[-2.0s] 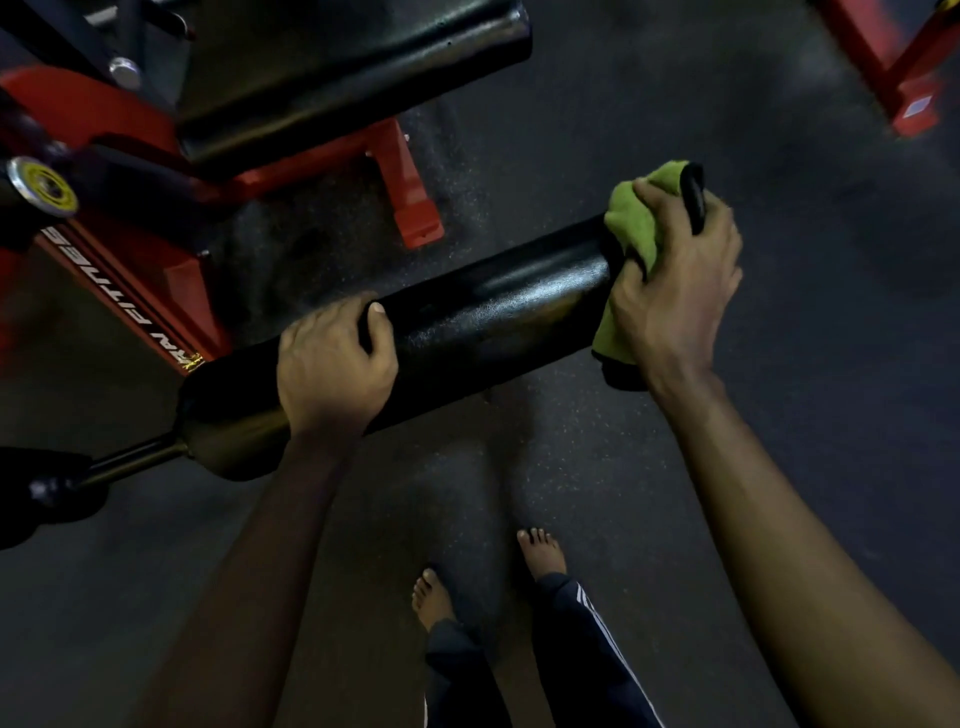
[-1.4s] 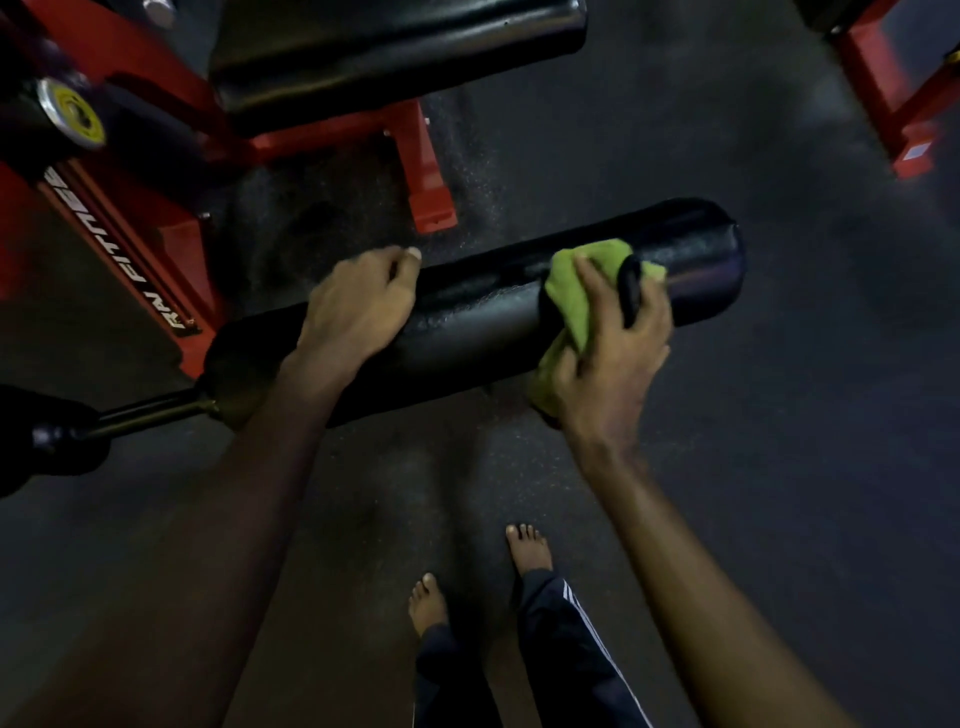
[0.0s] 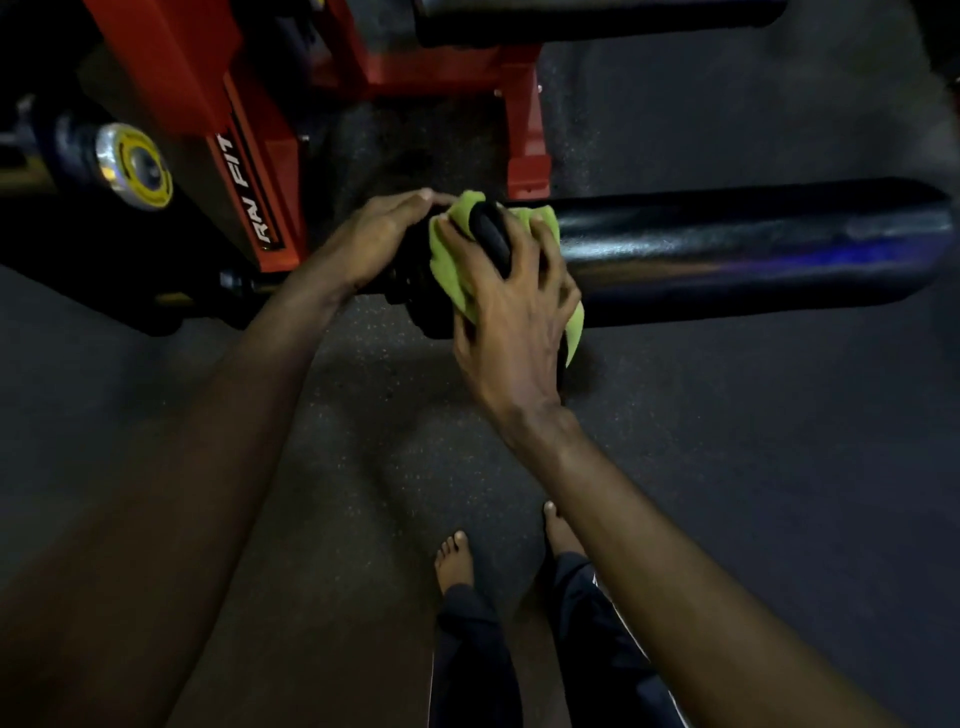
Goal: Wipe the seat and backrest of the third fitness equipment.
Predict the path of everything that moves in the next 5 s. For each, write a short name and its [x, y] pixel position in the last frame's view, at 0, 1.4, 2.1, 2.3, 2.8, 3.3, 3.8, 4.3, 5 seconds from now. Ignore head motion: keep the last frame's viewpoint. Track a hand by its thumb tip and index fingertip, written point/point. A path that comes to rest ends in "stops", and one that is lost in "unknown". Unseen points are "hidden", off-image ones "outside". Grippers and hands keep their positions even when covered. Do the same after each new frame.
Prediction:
green microfiber cloth: [492, 267] [690, 280] [893, 263] [878, 248] [915, 241] [888, 280] [815, 269] outside hidden
left hand: [429, 194]/[465, 208] [474, 234]/[464, 198] [612, 223]/[585, 188] [647, 226]/[619, 183] [702, 195]/[658, 214] [700, 195]/[667, 213] [698, 191]/[665, 199] outside unknown
right hand: [465, 312]/[455, 224] [682, 312]/[683, 238] [878, 281]/[918, 200] [875, 262]/[912, 182] [902, 259]/outside [853, 297]/[919, 223] [798, 287]/[836, 208] outside unknown

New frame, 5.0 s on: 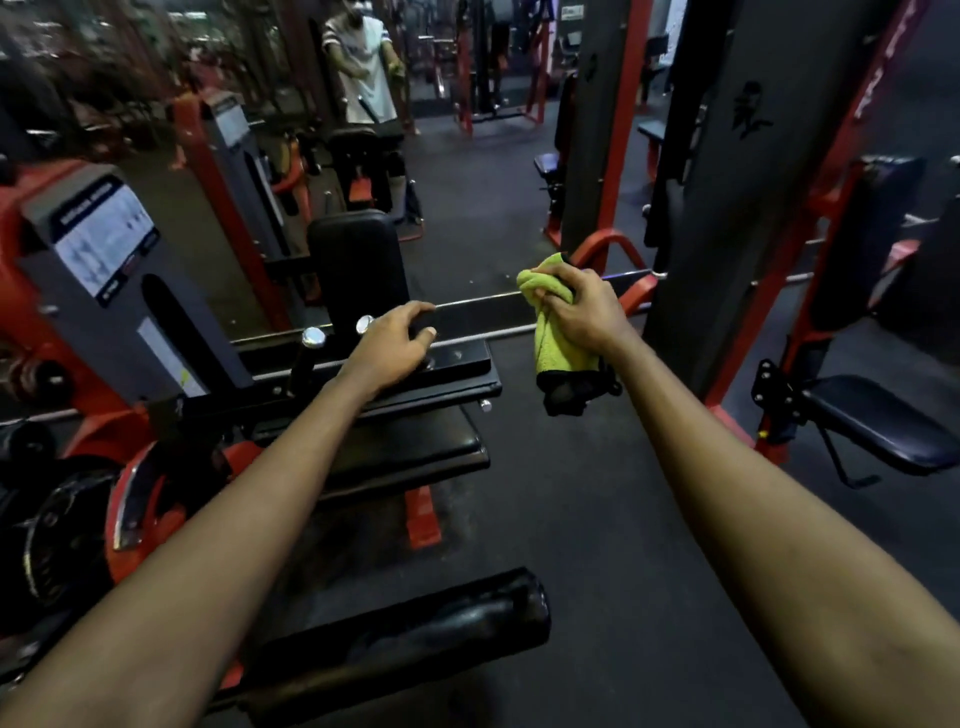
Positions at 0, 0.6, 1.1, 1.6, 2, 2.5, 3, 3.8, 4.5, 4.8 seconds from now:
green microfiber cloth: [561, 333] [515, 234] [480, 199] [439, 196] [420, 191] [365, 207] [362, 216] [326, 219] [355, 220] [347, 230]
left hand: [431, 333]/[435, 312] [397, 229]/[390, 211] [395, 203]/[385, 190] [369, 205]/[358, 195] [357, 197]/[349, 189] [343, 220]/[326, 214] [346, 252]/[323, 236] [349, 261]/[323, 248] [359, 277]/[332, 262] [353, 309]/[329, 298]
right hand: [537, 291]/[531, 276] [494, 204]/[485, 193] [462, 178]/[451, 169] [426, 176]/[416, 169] [405, 180]/[395, 174] [356, 205]/[343, 201] [357, 221]/[337, 210] [316, 224]/[297, 218] [357, 238]/[334, 230] [343, 249]/[321, 245]

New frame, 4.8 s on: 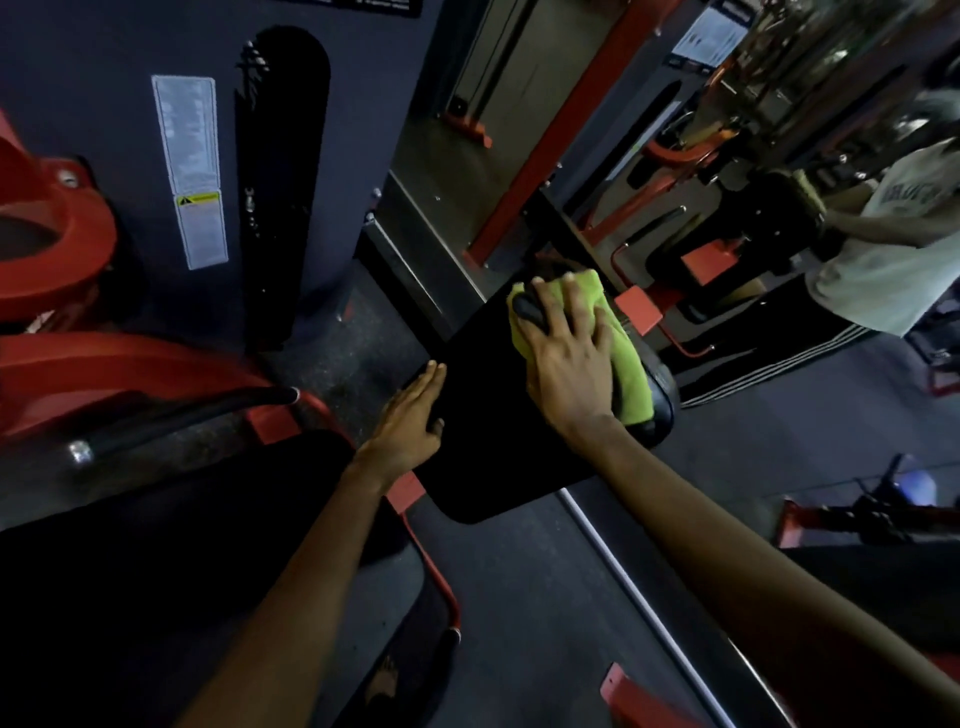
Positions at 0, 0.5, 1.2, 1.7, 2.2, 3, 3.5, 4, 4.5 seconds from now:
green microfiber cloth: [588, 348] [573, 364] [529, 320] [511, 363] [485, 377] [451, 381] [458, 413] [458, 453] [478, 486]
left hand: [436, 424]/[438, 365] [470, 449]/[458, 386] [451, 459]/[445, 404] [447, 479]/[437, 420] [441, 478]/[426, 425] [432, 490]/[417, 444] [371, 462]/[395, 450] [349, 418]/[385, 416] [392, 432]/[388, 419]
right hand: [538, 358]/[522, 310] [523, 374]/[505, 331] [485, 339]/[471, 296] [471, 375]/[447, 340] [459, 385]/[434, 345] [407, 406]/[398, 387] [416, 442]/[404, 423] [426, 485]/[402, 460] [448, 518]/[424, 496]

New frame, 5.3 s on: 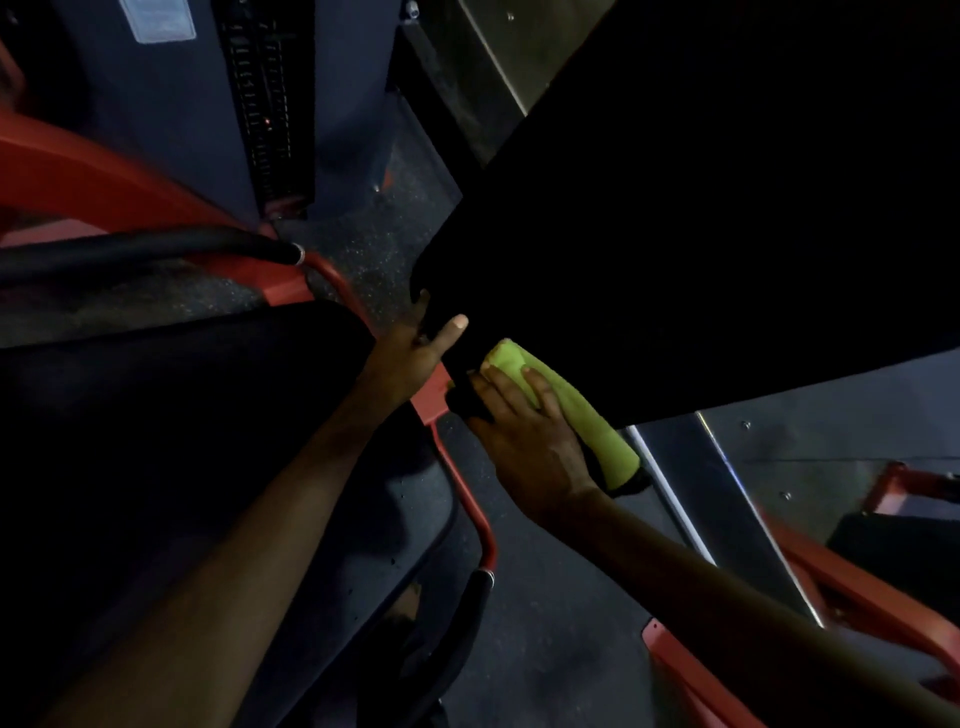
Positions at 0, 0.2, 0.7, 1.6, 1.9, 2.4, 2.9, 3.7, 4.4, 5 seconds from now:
green microfiber cloth: [559, 411] [582, 421] [682, 385] [784, 384] [855, 385] outside outside outside [728, 413] [609, 444]
left hand: [462, 324]/[453, 304] [517, 317]/[477, 271] [728, 307]/[744, 152] [740, 293]/[847, 88] [721, 326]/[818, 139] [951, 131]/outside outside outside outside [733, 374]/[795, 195]
right hand: [500, 434]/[477, 404] [532, 447]/[494, 413] [645, 426]/[642, 381] [718, 400]/[918, 352] [835, 383]/outside outside outside outside [721, 407]/[791, 393] [621, 435]/[661, 425]

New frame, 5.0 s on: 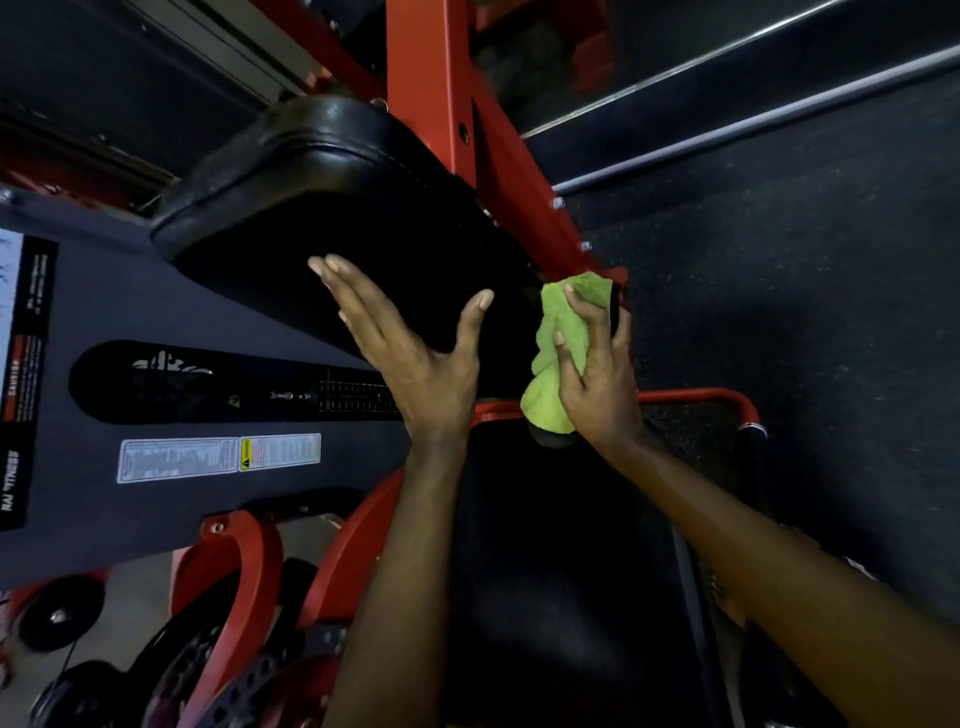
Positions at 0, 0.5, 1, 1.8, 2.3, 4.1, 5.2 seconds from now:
green microfiber cloth: [566, 351] [581, 373] [587, 395] [567, 456] [521, 370] [354, 340] hidden
left hand: [483, 292]/[341, 272] [496, 322]/[382, 317] [490, 346]/[392, 344] [461, 440]/[428, 421] [500, 506]/[487, 495] [449, 396]/[421, 378] [371, 353]/[341, 354]
right hand: [562, 337]/[573, 292] [587, 344]/[600, 312] [604, 356]/[615, 340] [558, 443]/[527, 412] [495, 416]/[467, 403] [351, 379]/[333, 364] unknown

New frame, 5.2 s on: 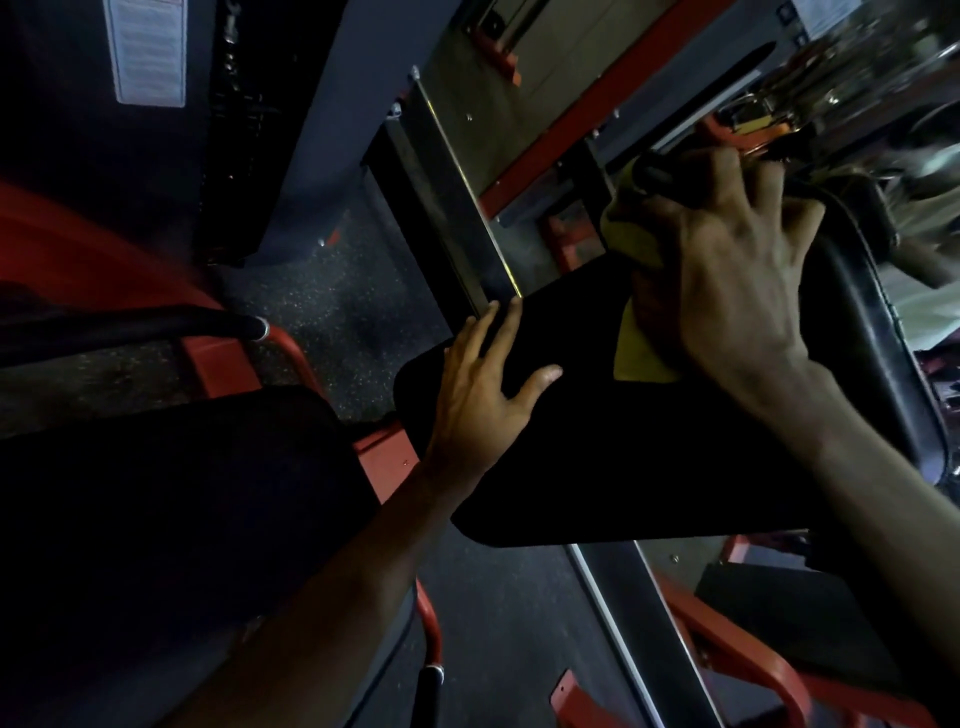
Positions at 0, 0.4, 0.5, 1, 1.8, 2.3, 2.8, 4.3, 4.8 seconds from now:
green microfiber cloth: hidden hidden hidden [642, 375] [314, 516] [315, 447] [298, 429] [357, 555] [337, 547]
left hand: [572, 364]/[528, 295] [600, 361]/[561, 280] [598, 362]/[559, 282] [455, 378]/[443, 332] [232, 485]/[217, 435] [206, 465]/[197, 416] [207, 464]/[198, 416] [208, 465]/[194, 426] [154, 656]/[119, 609]

